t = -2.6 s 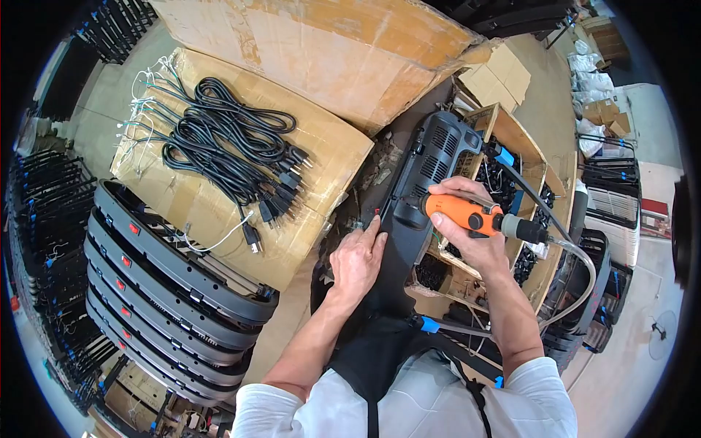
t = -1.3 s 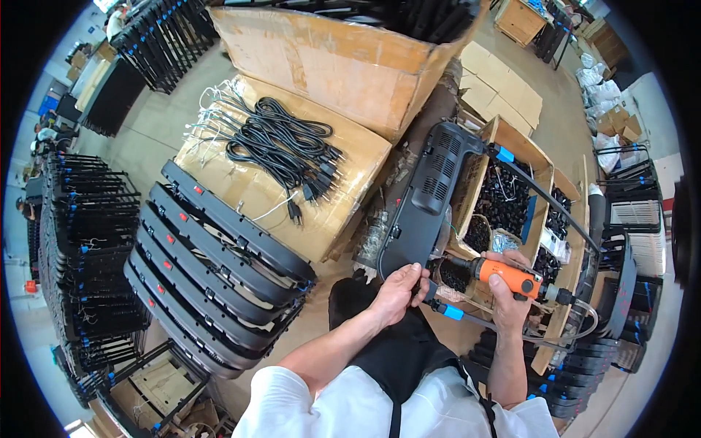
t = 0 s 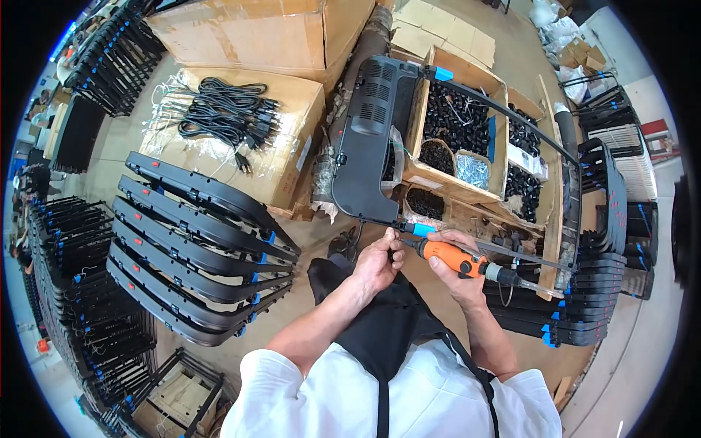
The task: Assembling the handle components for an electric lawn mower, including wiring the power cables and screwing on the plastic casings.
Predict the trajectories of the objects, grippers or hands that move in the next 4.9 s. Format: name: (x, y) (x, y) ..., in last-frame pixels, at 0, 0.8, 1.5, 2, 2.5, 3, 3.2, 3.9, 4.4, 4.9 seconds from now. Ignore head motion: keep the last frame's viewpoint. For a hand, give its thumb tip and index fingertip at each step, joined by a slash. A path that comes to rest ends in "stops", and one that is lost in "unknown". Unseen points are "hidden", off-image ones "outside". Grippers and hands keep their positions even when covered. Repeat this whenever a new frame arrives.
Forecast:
orange pneumatic screwdriver: (453, 258) (456, 261) (466, 247) (450, 235) (427, 223) (416, 217) (415, 218) (454, 227) (438, 239) (418, 230)
handful of small black screws: (391, 254) (397, 256) hidden hidden hidden hidden hidden (374, 259) (372, 252) (372, 245)
left hand: (388, 228)/(396, 236) (396, 231)/(404, 237) (373, 219)/(385, 227) (375, 206)/(379, 201) (378, 206)/(378, 205) (381, 201)/(377, 202) (358, 192)/(367, 198) (375, 238)/(386, 236) (371, 229)/(381, 231) (365, 220)/(376, 223)
right hand: (432, 262)/(446, 234) (433, 263)/(447, 237) (445, 246)/(461, 221) (426, 238)/(438, 212) (406, 230)/(411, 204) (401, 232)/(398, 213) (401, 232)/(398, 212) (430, 234)/(437, 203) (415, 246)/(422, 214) (394, 240)/(397, 210)

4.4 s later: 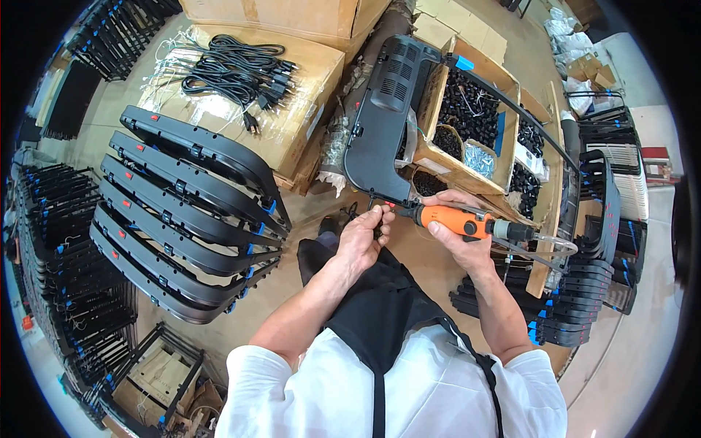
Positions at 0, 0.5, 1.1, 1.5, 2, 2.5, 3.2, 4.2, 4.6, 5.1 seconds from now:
orange pneumatic screwdriver: (456, 222) (437, 210) (402, 193) (426, 182) (420, 153) (383, 142) (468, 199) (431, 187) (493, 166) (506, 71)
handful of small black screws: (378, 231) (379, 223) (380, 230) (367, 209) (367, 187) (367, 200) (366, 218) (376, 233) (410, 178) (445, 105)
left hand: (379, 206)/(389, 209) (374, 197)/(385, 201) (381, 209)/(390, 212) (358, 181)/(371, 188) (359, 159)/(373, 162) (371, 182)/(385, 189) (363, 195)/(375, 197) (368, 206)/(379, 212) (405, 150)/(417, 156) (440, 87)/(452, 93)
right hand: (432, 227)/(441, 195) (411, 218)/(417, 188) (384, 204)/(381, 177) (402, 193)/(405, 159) (394, 164)/(396, 132) (362, 150)/(362, 127) (445, 206)/(451, 177) (415, 205)/(411, 174) (474, 169)/(483, 140) (488, 66)/(496, 54)

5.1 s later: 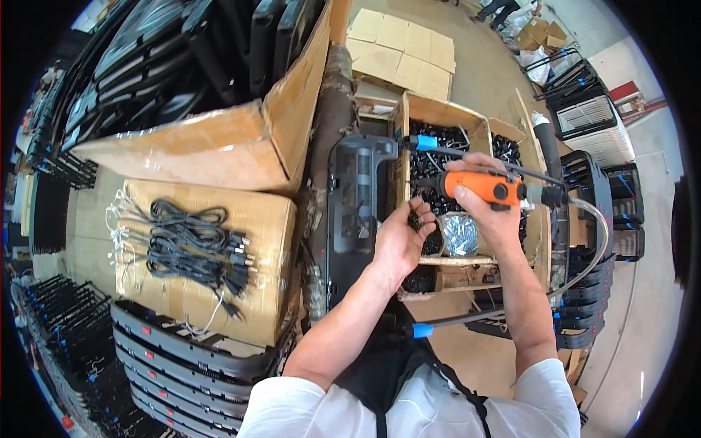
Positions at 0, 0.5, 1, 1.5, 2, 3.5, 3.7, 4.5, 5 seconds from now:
orange pneumatic screwdriver: (482, 188) (440, 119) (428, 99) (426, 98) (423, 102) (379, 87) (370, 96) (401, 112) (444, 120)
handful of small black screws: (414, 220) (409, 230) (414, 222) (417, 225) (407, 205) hidden hidden (391, 189) (392, 167)
left hand: (405, 200)/(420, 200) (410, 208)/(421, 206) (413, 204)/(422, 203) (414, 205)/(423, 207) (400, 187)/(408, 185) (369, 155)/(378, 153) (370, 156)/(378, 154) (381, 169)/(389, 170) (377, 149)/(387, 147)
right hand: (459, 191)/(468, 158) (419, 125)/(424, 107) (410, 118)/(407, 101) (409, 119)/(405, 103) (408, 123)/(403, 105) (386, 118)/(379, 109) (383, 124)/(375, 115) (404, 134)/(398, 116) (425, 131)/(420, 107)

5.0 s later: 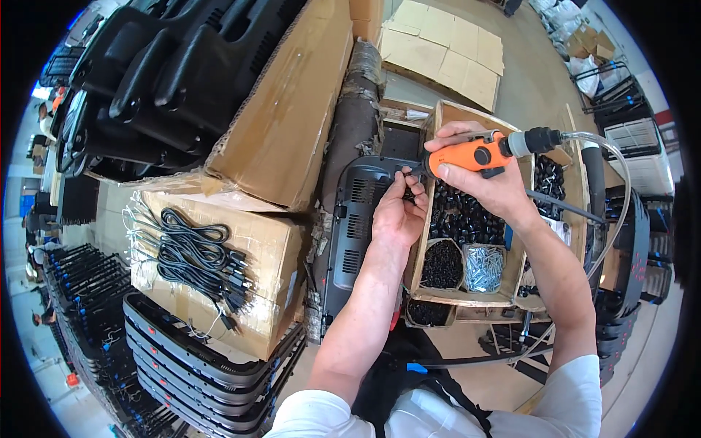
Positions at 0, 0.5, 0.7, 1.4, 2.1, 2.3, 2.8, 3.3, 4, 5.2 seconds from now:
orange pneumatic screwdriver: (469, 155) (427, 124) (414, 127) (419, 150) (380, 168) (365, 168) (351, 173) (557, 365) (484, 334) (483, 310)
handful of small black screws: (410, 194) (413, 219) (414, 230) (387, 221) (367, 203) (381, 212) (410, 292) (418, 318) hidden hidden
left hand: (394, 171)/(406, 171) (397, 190)/(414, 186) (407, 209)/(418, 201) (366, 199)/(380, 199) (347, 184)/(357, 179) (362, 196)/(374, 191) (401, 272)/(412, 271) (422, 301)/(430, 305) (488, 299)/(483, 296) (570, 237)/(566, 230)
right hand: (442, 170)/(441, 135) (403, 141)/(406, 109) (393, 147)/(395, 117) (398, 170)/(394, 128) (361, 187)/(360, 146) (351, 184)/(349, 153) (336, 192)/(335, 165) (537, 354)/(561, 318) (485, 332)/(481, 329) (505, 285)/(501, 282)

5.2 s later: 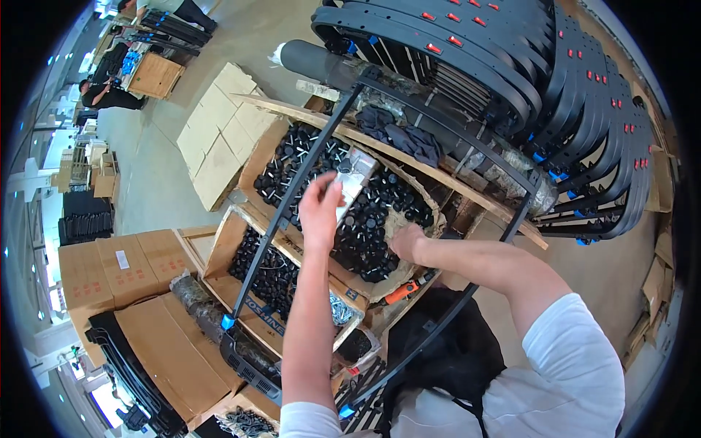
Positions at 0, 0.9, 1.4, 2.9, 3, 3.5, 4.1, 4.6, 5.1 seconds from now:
black plastic knob: hidden (449, 246) (536, 203) (532, 202) (538, 204) hidden hidden hidden hidden
left hand: (337, 185)/(335, 179) (350, 86)/(352, 73) (345, 84)/(353, 73) (352, 86)/(350, 76) (353, 82)/(352, 72) (364, 82)/(325, 69) (316, 88)/(295, 80) (365, 83)/(364, 74) (303, 120)/(295, 112)
right hand: (401, 247)/(400, 245) (454, 258)/(446, 243) (542, 213)/(538, 197) (545, 219)/(547, 208) (549, 218)/(553, 215) (529, 198)/(542, 196) (532, 191)/(546, 199) (539, 192)/(552, 199) (537, 191)/(550, 202)

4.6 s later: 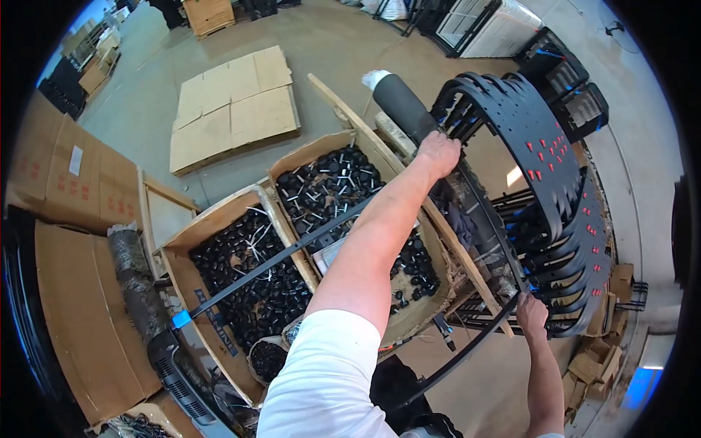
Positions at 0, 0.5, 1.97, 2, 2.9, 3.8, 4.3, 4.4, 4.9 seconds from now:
black knob with metal bolt: hidden hidden (326, 279) (320, 285) (341, 393) hidden hidden hidden hidden
left hand: (448, 156)/(449, 149) (377, 149)/(374, 137) (333, 287)/(310, 265) (329, 294)/(305, 273) (348, 392)/(345, 378) (416, 409)/(413, 397) (415, 403)/(416, 395) (418, 406)/(420, 399) (425, 398)/(424, 392)
right hand: (522, 295)/(527, 303) (521, 294)/(524, 305) (331, 266)/(326, 255) (326, 272)/(322, 261) (291, 239)/(298, 219) (270, 240)/(280, 224) (296, 218)/(305, 199) (284, 220)/(283, 198) (284, 216)/(306, 194)

